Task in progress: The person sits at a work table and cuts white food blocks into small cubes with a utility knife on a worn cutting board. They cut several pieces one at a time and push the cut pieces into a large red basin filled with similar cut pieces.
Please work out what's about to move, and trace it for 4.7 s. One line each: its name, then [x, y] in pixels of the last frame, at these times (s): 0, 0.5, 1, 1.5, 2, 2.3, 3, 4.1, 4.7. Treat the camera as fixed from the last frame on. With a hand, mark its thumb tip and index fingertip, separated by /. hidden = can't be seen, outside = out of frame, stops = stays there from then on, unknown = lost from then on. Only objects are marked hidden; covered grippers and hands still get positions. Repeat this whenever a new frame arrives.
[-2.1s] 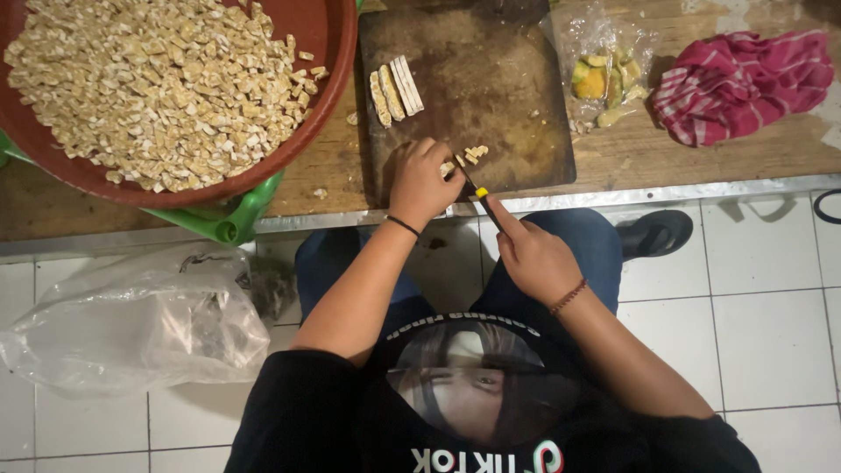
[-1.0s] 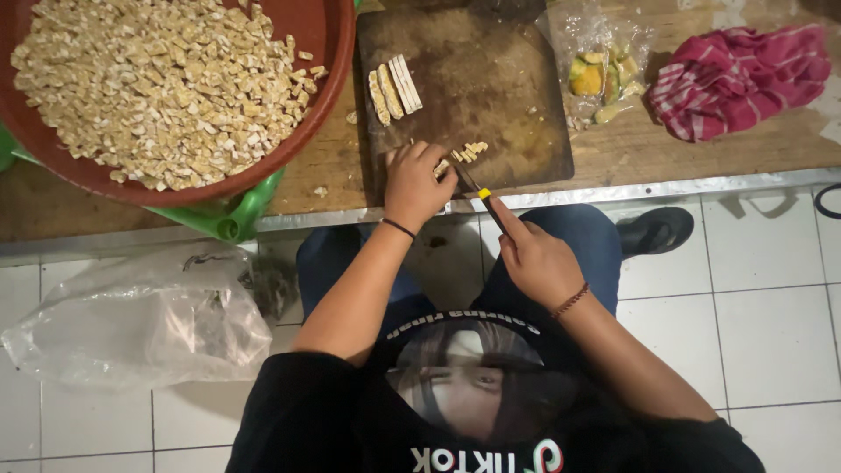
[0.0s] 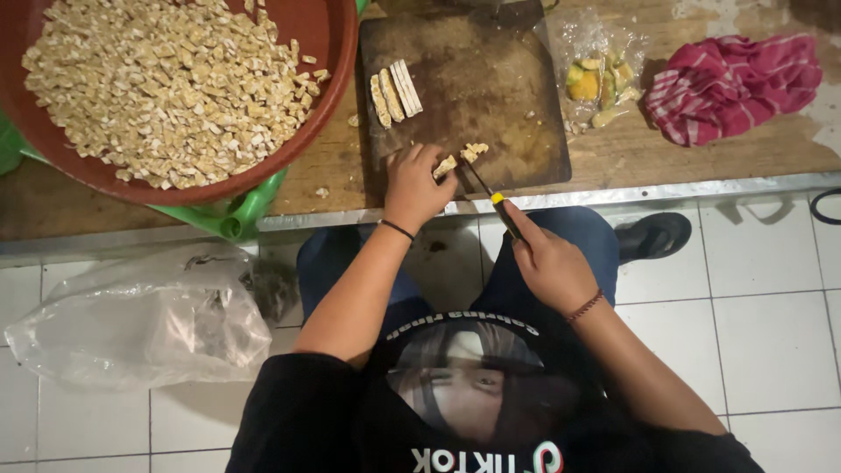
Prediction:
yellow and black utility knife: [498, 200] [496, 280] [492, 291] [514, 328] [493, 314] [499, 324] [497, 322] [510, 339] [489, 328]
pale tempeh strip: [444, 167] [454, 247] [452, 254] [466, 284] [460, 283] [458, 282] [459, 285] [464, 295] [458, 288]
left hand: [448, 171]/[442, 157] [461, 247]/[458, 230] [457, 257]/[453, 243] [470, 287]/[464, 278] [465, 287]/[459, 276] [464, 285]/[457, 275] [464, 289]/[458, 279] [469, 302]/[460, 289] [458, 295]/[453, 286]
right hand: [516, 242]/[507, 202] [515, 323]/[505, 282] [512, 335]/[501, 295] [535, 373]/[526, 333] [514, 356]/[504, 317] [520, 367]/[509, 327] [517, 364]/[507, 325] [529, 380]/[519, 341] [510, 368]/[498, 331]

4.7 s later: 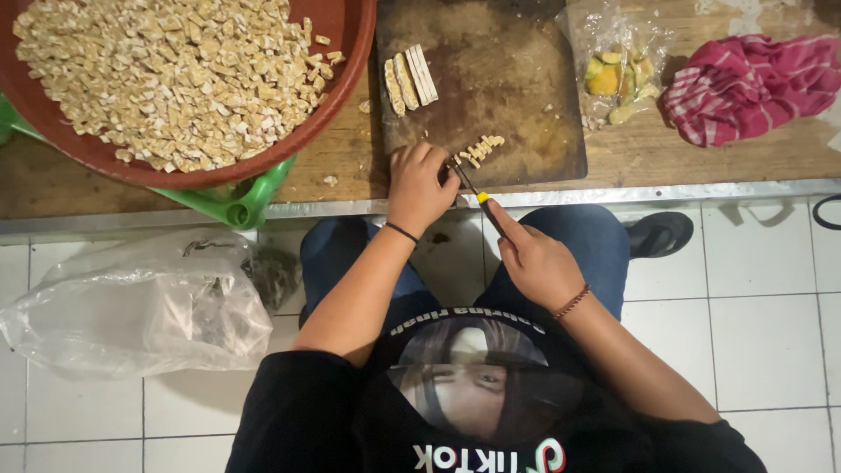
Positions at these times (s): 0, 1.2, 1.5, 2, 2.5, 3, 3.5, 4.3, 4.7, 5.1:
yellow and black utility knife: [482, 198] [580, 180] [600, 170] [603, 165] [602, 166] [601, 167] [598, 167] [597, 168] [599, 163] [607, 165]
handful of cut tempeh cubes: [482, 148] [482, 148] [504, 154] [523, 138] [519, 121] [510, 107] [491, 106] hidden hidden hidden
left hand: [450, 171]/[445, 161] [506, 200]/[496, 167] [557, 188]/[555, 143] [564, 153]/[557, 147] [560, 139]/[548, 134] [557, 122]/[541, 122] [534, 115]/[532, 117] [248, 32]/[221, 0] [520, 174]/[513, 141] [547, 162]/[550, 142]
right hand: [503, 242]/[492, 200] [583, 226]/[589, 183] [606, 218]/[614, 175] [608, 209]/[616, 167] [606, 211]/[614, 163] [604, 213]/[614, 166] [602, 210]/[611, 165] [598, 209]/[609, 166] [601, 207]/[614, 165] [609, 208]/[621, 165]

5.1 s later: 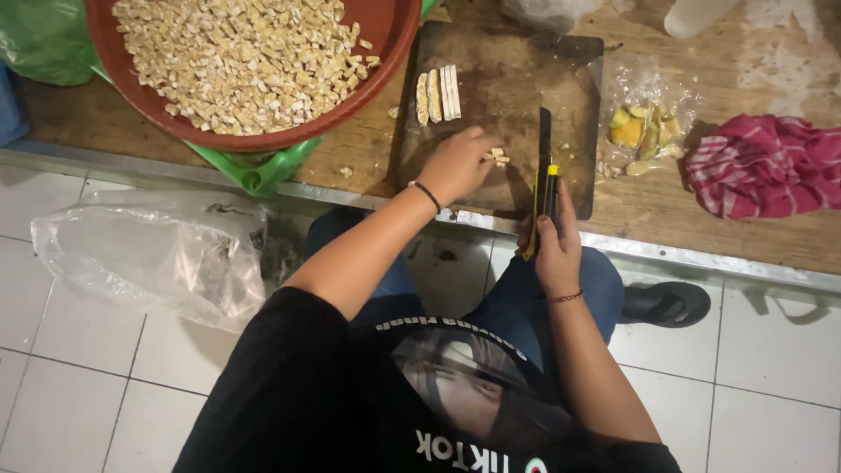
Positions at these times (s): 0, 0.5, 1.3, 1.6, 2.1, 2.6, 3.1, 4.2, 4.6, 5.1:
yellow and black utility knife: [548, 177] [552, 173] [533, 210] [515, 246] [531, 257] [518, 212] [506, 148] [439, 173] stops
pale tempeh strip: [422, 99] [422, 99] [422, 99] [422, 99] [422, 99] [422, 99] [408, 87] [455, 174] stops
left hand: [490, 163]/[497, 145] [503, 157]/[504, 148] [185, 39]/[181, 29] unknown
right hand: [542, 221]/[563, 181] [546, 218]/[565, 177] [525, 247]/[546, 206] [507, 279]/[528, 235] [524, 288]/[545, 246] [511, 249]/[530, 208] [500, 190]/[519, 155] [445, 218]/[448, 177] stops

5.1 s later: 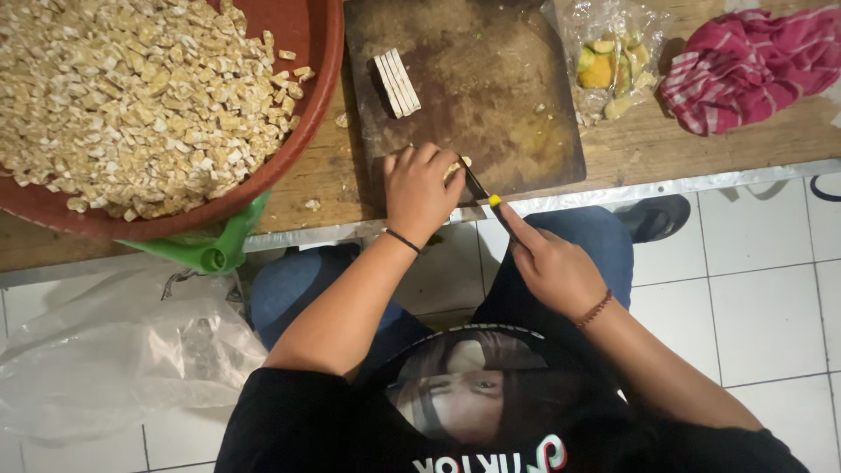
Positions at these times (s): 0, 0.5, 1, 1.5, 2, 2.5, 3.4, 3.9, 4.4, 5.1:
yellow and black utility knife: [494, 201] [492, 215] [479, 202] [503, 226] [479, 219] [480, 219] [467, 225] [470, 225] [485, 239] [461, 220]
pale tempeh strip: [455, 168] [447, 174] [445, 173] [445, 176] [440, 177] [440, 176] [433, 179] stops
left hand: [460, 169]/[454, 162] [452, 183]/[449, 168] [450, 178]/[444, 169] [451, 192]/[440, 175] [444, 187]/[438, 176] [447, 189]/[440, 179] [436, 196]/[430, 186] [438, 195]/[433, 186] [437, 208]/[429, 193] [433, 196]/[426, 190]
right hand: [516, 248]/[505, 204] [514, 264]/[505, 219] [501, 249]/[489, 205] [521, 275]/[512, 229] [501, 268]/[489, 221] [503, 266]/[490, 222] [491, 273]/[477, 228] [496, 271]/[482, 228] [507, 288]/[497, 240] [488, 265]/[473, 223]

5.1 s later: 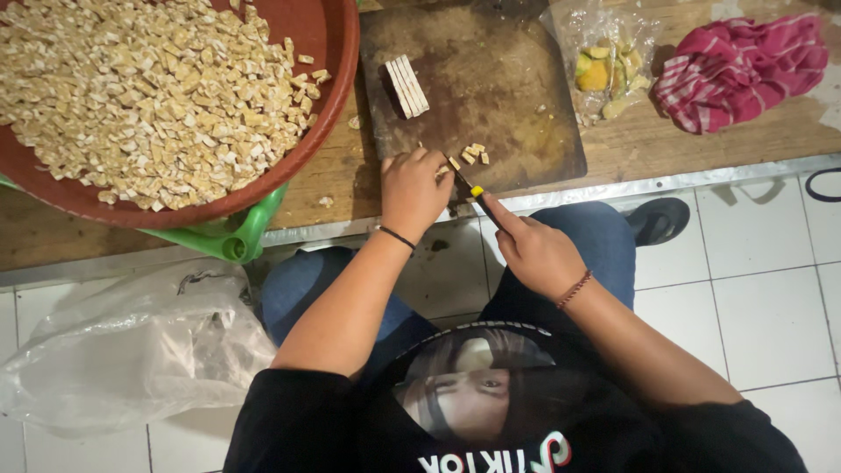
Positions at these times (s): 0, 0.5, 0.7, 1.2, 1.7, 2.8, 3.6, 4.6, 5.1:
yellow and black utility knife: [477, 192] [512, 208] [496, 210] [475, 197] [496, 210] [482, 207] [479, 208] [484, 212] [473, 207]
right hand: [503, 235]/[488, 194] [531, 254]/[521, 211] [520, 257]/[509, 213] [500, 240]/[487, 198] [519, 253]/[506, 210] [507, 252]/[492, 209] [504, 252]/[492, 209] [508, 255]/[494, 212] [499, 251]/[487, 208]

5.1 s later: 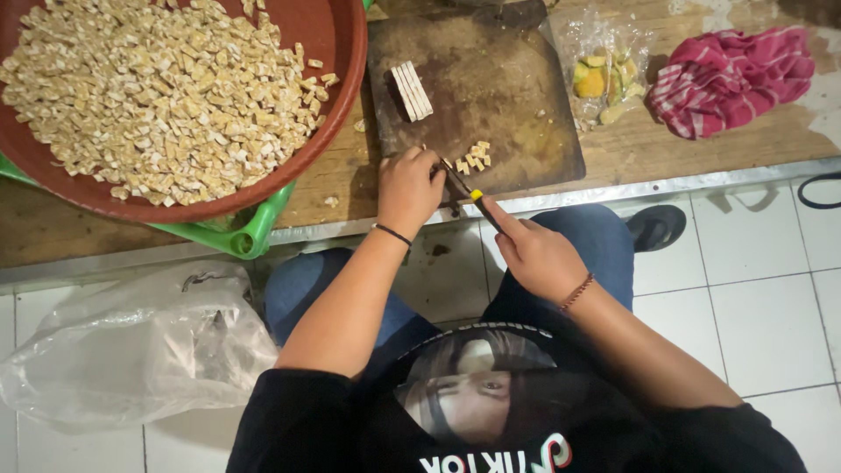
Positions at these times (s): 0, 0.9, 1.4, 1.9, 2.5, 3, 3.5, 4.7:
yellow and black utility knife: [476, 196] [515, 182] [575, 107] [589, 98] [588, 98] [590, 102] stops
handful of cut tempeh cubes: [474, 158] [474, 158] [505, 148] [517, 122] [502, 101] outside hidden hidden
left hand: [443, 172]/[436, 168] [453, 168]/[448, 160] [536, 161]/[525, 122] [546, 121]/[537, 110] [536, 77]/[527, 86] outside outside [497, 83]/[484, 67]
right hand: [501, 239]/[489, 197] [538, 227]/[529, 184] [583, 150]/[587, 107] [601, 140]/[602, 96] [599, 141]/[601, 95] [599, 145]/[602, 98] [601, 149]/[608, 103] [600, 151]/[606, 106]

